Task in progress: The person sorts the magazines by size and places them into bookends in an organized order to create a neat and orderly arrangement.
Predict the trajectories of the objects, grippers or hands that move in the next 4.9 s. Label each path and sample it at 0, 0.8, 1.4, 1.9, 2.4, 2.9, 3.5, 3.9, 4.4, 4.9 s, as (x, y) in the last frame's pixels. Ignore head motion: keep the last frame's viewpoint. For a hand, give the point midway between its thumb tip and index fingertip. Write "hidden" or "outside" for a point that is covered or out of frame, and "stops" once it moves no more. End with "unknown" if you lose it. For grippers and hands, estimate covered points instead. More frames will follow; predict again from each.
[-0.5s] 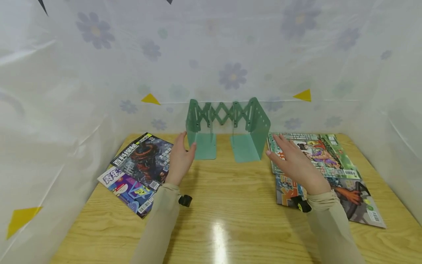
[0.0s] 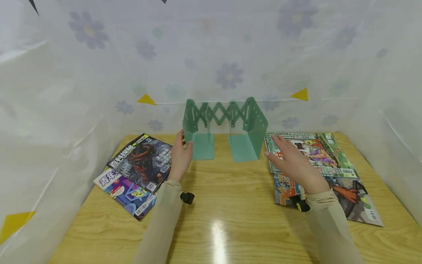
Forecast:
right hand: (270, 144) (269, 146) (274, 139) (294, 131) (295, 138) (297, 153) (300, 163) (297, 168) stops

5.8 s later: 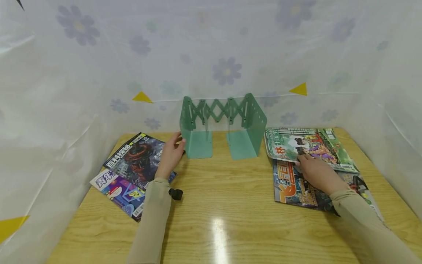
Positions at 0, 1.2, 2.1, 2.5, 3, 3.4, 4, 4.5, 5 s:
green-covered magazine with picture grid on back: (309, 147) (309, 146) (309, 144) (309, 141) (305, 132) (306, 128) (311, 118) (316, 118) (321, 120)
right hand: (299, 163) (299, 157) (308, 150) (311, 148) (319, 138) (322, 135) (329, 135) (333, 127) (333, 131)

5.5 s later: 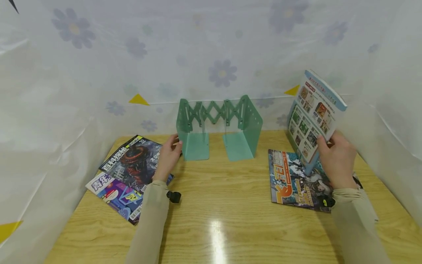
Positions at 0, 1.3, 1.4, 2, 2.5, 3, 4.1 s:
green-covered magazine with picture grid on back: (314, 121) (322, 123) (322, 124) (323, 126) (320, 129) (317, 133) (310, 146)
right hand: (324, 134) (331, 134) (332, 134) (331, 140) (331, 144) (328, 149) (322, 166)

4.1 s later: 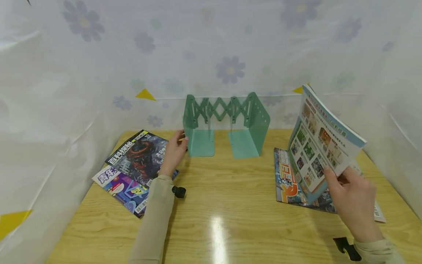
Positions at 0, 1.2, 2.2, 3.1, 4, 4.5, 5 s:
green-covered magazine with picture grid on back: (318, 146) (302, 157) (286, 157) (277, 153) (269, 145) (267, 141) (265, 138)
right hand: (330, 166) (317, 179) (300, 179) (291, 174) (282, 164) (279, 157) (275, 154)

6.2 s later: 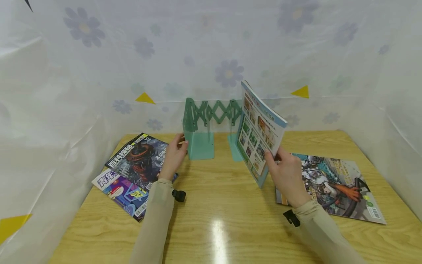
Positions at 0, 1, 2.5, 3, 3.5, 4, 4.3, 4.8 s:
green-covered magazine with picture grid on back: (258, 134) (252, 129) (247, 125) (241, 122) (238, 121) (235, 120) stops
right hand: (268, 149) (261, 142) (253, 136) (247, 135) (243, 134) (237, 131) stops

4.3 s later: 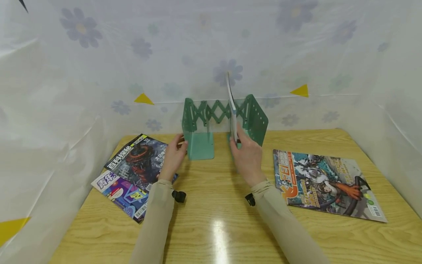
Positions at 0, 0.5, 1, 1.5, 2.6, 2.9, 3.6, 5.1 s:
right hand: (234, 130) (235, 132) (236, 132) (234, 133) (238, 137) (239, 139) (253, 148) (286, 168)

